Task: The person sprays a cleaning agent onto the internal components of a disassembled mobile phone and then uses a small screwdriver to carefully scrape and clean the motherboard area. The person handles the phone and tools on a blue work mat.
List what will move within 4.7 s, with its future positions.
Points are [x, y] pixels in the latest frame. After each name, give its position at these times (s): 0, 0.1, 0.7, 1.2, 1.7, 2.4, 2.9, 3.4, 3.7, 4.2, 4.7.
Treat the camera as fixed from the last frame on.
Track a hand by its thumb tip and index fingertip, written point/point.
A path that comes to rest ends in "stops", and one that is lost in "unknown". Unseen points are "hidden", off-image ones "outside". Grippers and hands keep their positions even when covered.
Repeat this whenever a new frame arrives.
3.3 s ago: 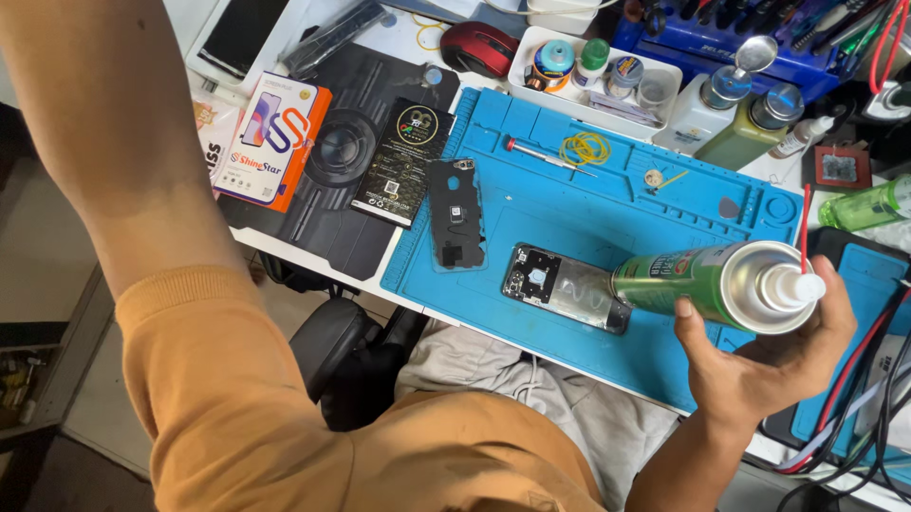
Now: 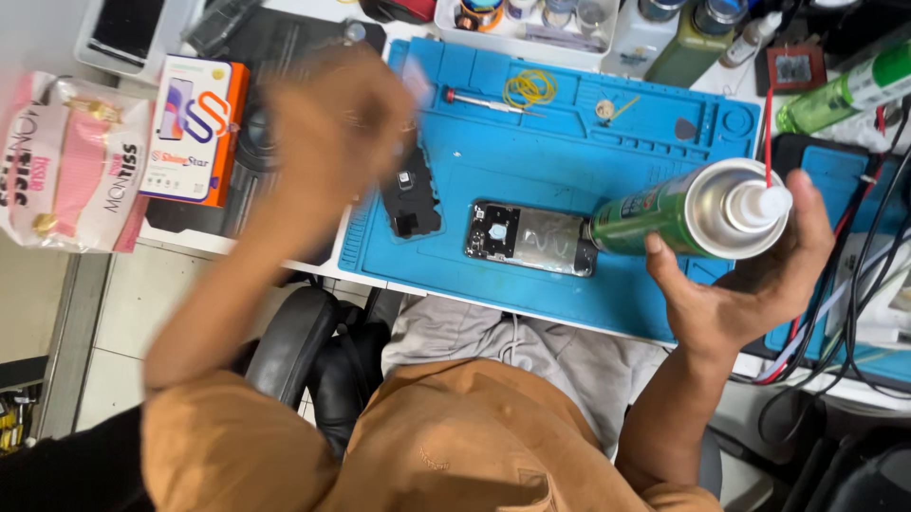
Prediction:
green spray can with red straw: [690, 213] [697, 209] [749, 211] [757, 201] [759, 213] [603, 95] [408, 45] [314, 21] outside [329, 12] hidden
opened phone with exposed internals: [531, 238] [531, 238] [531, 238] [531, 238] [531, 238] [544, 255] [529, 255] [533, 258] [540, 257] [565, 259] [594, 262]
left hand: [449, 69]/[412, 108] [492, 158]/[469, 167] [530, 224]/[508, 227] [526, 167]/[521, 158] [640, 218]/[649, 181] [537, 293]/[553, 204] [537, 293]/[547, 208] [535, 294]/[538, 224] [535, 292]/[542, 215] [548, 300]/[563, 217] [542, 301]/[560, 209]
right hand: [654, 241]/[798, 192] [660, 236]/[804, 189] [727, 236]/[865, 206] [707, 222]/[870, 181] [719, 202]/[884, 178] [595, 150]/[671, 42] unknown

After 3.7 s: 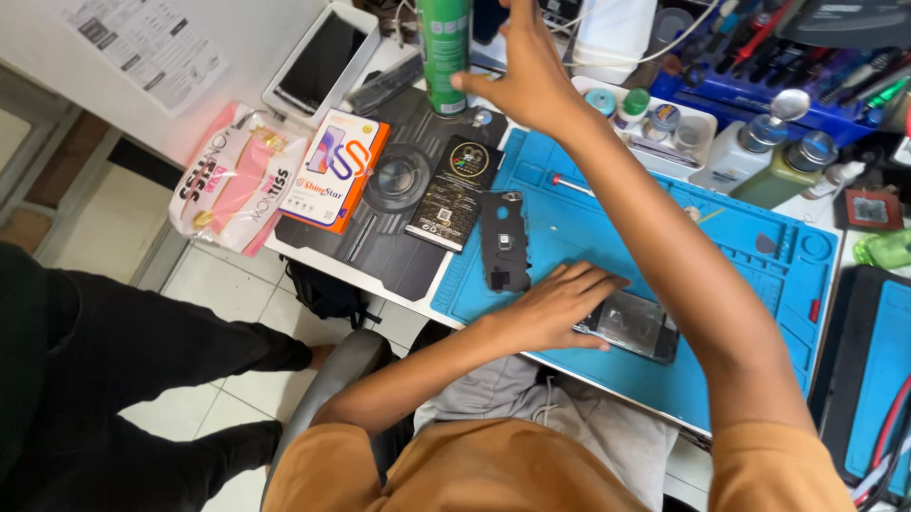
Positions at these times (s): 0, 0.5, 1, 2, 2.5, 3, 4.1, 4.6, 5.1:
green spray can with red straw: [446, 46] [502, 88] hidden hidden hidden hidden hidden hidden hidden
opened phone with exposed internals: [626, 321] [658, 327] [690, 333] [747, 309] [724, 302] [721, 309] [670, 343] [670, 332] [666, 330]
small silver screwdriver with red cap: [575, 186] [575, 186] [575, 186] [575, 186] [575, 186] [575, 186] [575, 186] [575, 186] [618, 216]
left hand: [604, 351]/[624, 281] [616, 361]/[644, 286] [609, 361]/[642, 278] [666, 352]/[664, 245] [674, 273]/[667, 244] [689, 324]/[684, 246] [606, 378]/[616, 301] [603, 287]/[623, 239] [609, 356]/[639, 281]
right hand: [455, 79]/outside [738, 286]/[797, 196] [691, 395]/[727, 319] [724, 366]/[817, 316] [690, 369]/[790, 341] [693, 380]/[773, 323] [775, 349]/[784, 343] [677, 247]/[687, 241] [636, 233]/[642, 227]

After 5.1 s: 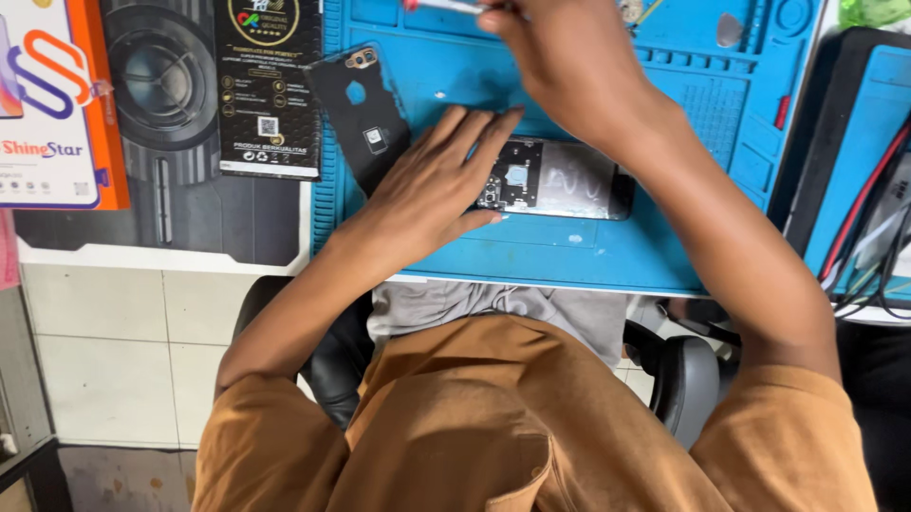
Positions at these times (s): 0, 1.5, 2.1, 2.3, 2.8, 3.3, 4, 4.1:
black phone back cover: [363, 121] [406, 133] [402, 142] stops
small silver screwdriver with red cap: [455, 6] hidden [547, 152] [550, 145] [559, 126] [568, 107] [586, 94] [592, 90]
left hand: [493, 217]/[512, 109] [404, 212]/[386, 120] [443, 110]/[430, 105] [437, 93]/[431, 85] [416, 113]/[430, 80] [559, 351]/[596, 330] [599, 360]/[622, 322] [612, 362]/[632, 320]
right hand: [494, 27]/[501, 13] [532, 173]/[525, 157] [557, 162]/[524, 146] [511, 169]/[523, 128] [559, 146]/[541, 122] [581, 122]/[564, 91] [542, 136]/[565, 89] [559, 119]/[570, 80]

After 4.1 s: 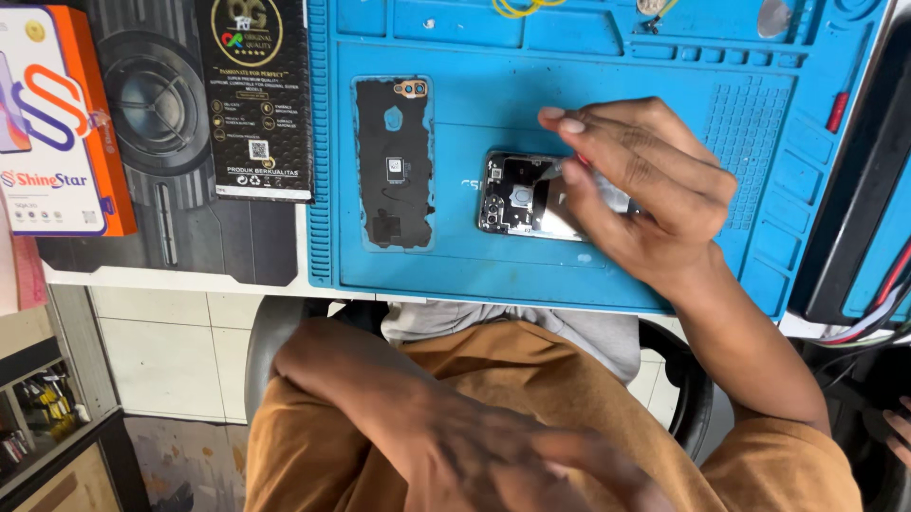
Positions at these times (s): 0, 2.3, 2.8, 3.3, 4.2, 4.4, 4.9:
small silver screwdriver with red cap: [572, 164] [765, 279] [852, 317] outside [577, 135] [582, 128] [580, 136]
right hand: [560, 152]/[567, 117] [709, 264]/[884, 275] [781, 294]/outside outside [552, 141]/[604, 79] [556, 142]/[611, 80] [558, 148]/[609, 81]

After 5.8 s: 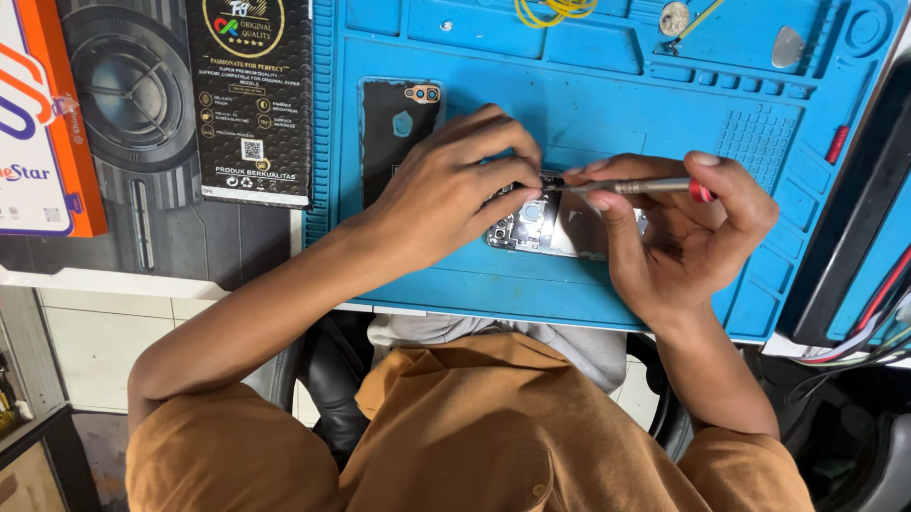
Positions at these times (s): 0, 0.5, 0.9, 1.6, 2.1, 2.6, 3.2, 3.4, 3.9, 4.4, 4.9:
opened phone with exposed internals: [564, 219] [564, 219] [564, 219] [564, 219] [566, 238] stops
black phone back cover: [394, 142] [394, 142] [397, 174] [419, 149] [427, 150] stops
small silver screwdriver with red cap: [633, 186] [607, 179] [604, 195] [582, 190] hidden hidden hidden [571, 197] [577, 192] [579, 188] [573, 182]
left hand: [535, 199]/[526, 185] [415, 190]/[412, 178] [442, 275]/[347, 142] [503, 270]/[484, 143] [507, 279]/[496, 133] [508, 282]/[497, 141] [507, 285]/[497, 144] [504, 285]/[494, 143] [520, 282]/[520, 151] [523, 206]/[535, 189] [531, 218]/[538, 197]
right hand: [599, 185]/[689, 153] [573, 180]/[631, 141] [572, 193]/[603, 167] [573, 190]/[547, 175] [567, 214]/[549, 211] [575, 216]/[566, 202] [559, 206]/[549, 166] [569, 195]/[562, 159] [566, 187]/[561, 139] [581, 178]/[573, 139] [562, 193]/[564, 141]

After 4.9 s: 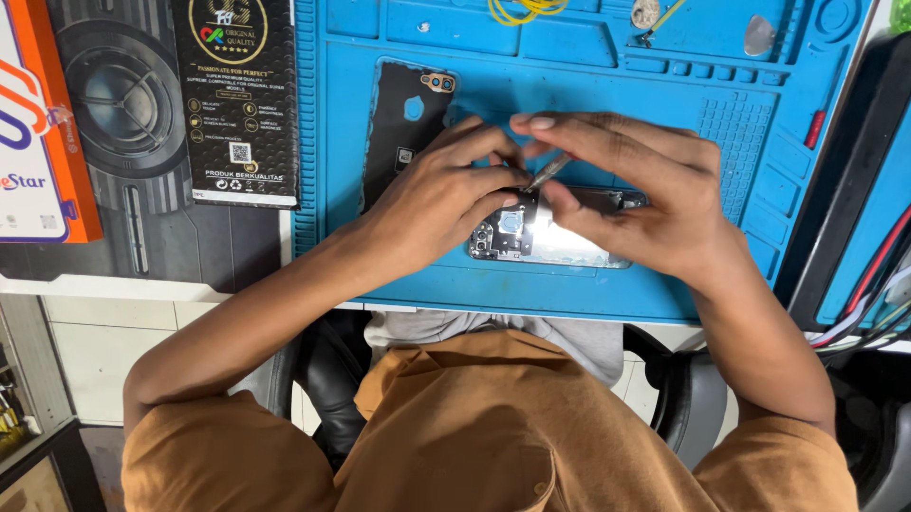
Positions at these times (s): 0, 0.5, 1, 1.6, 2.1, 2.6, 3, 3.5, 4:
opened phone with exposed internals: [551, 226] [539, 225] [539, 225] [539, 225] [536, 230] [530, 227] [523, 232] stops
small silver screwdriver with red cap: [552, 166] [577, 151] [518, 174] [508, 178] [499, 180] [514, 154] [513, 178] [518, 188] hidden
left hand: [518, 208]/[524, 187] [486, 206]/[479, 196] [405, 192]/[390, 184] [422, 189]/[416, 177] [474, 202]/[477, 180] [485, 209]/[481, 188] [456, 195]/[450, 189] [428, 184]/[431, 167] [420, 169]/[437, 146]
right hand: [543, 179]/[541, 125] [561, 165]/[584, 91] [507, 192]/[506, 137] [472, 212]/[445, 174] [503, 173]/[475, 140] [496, 170]/[488, 100] [502, 194]/[491, 133] [488, 227]/[480, 184] [483, 241]/[461, 201]

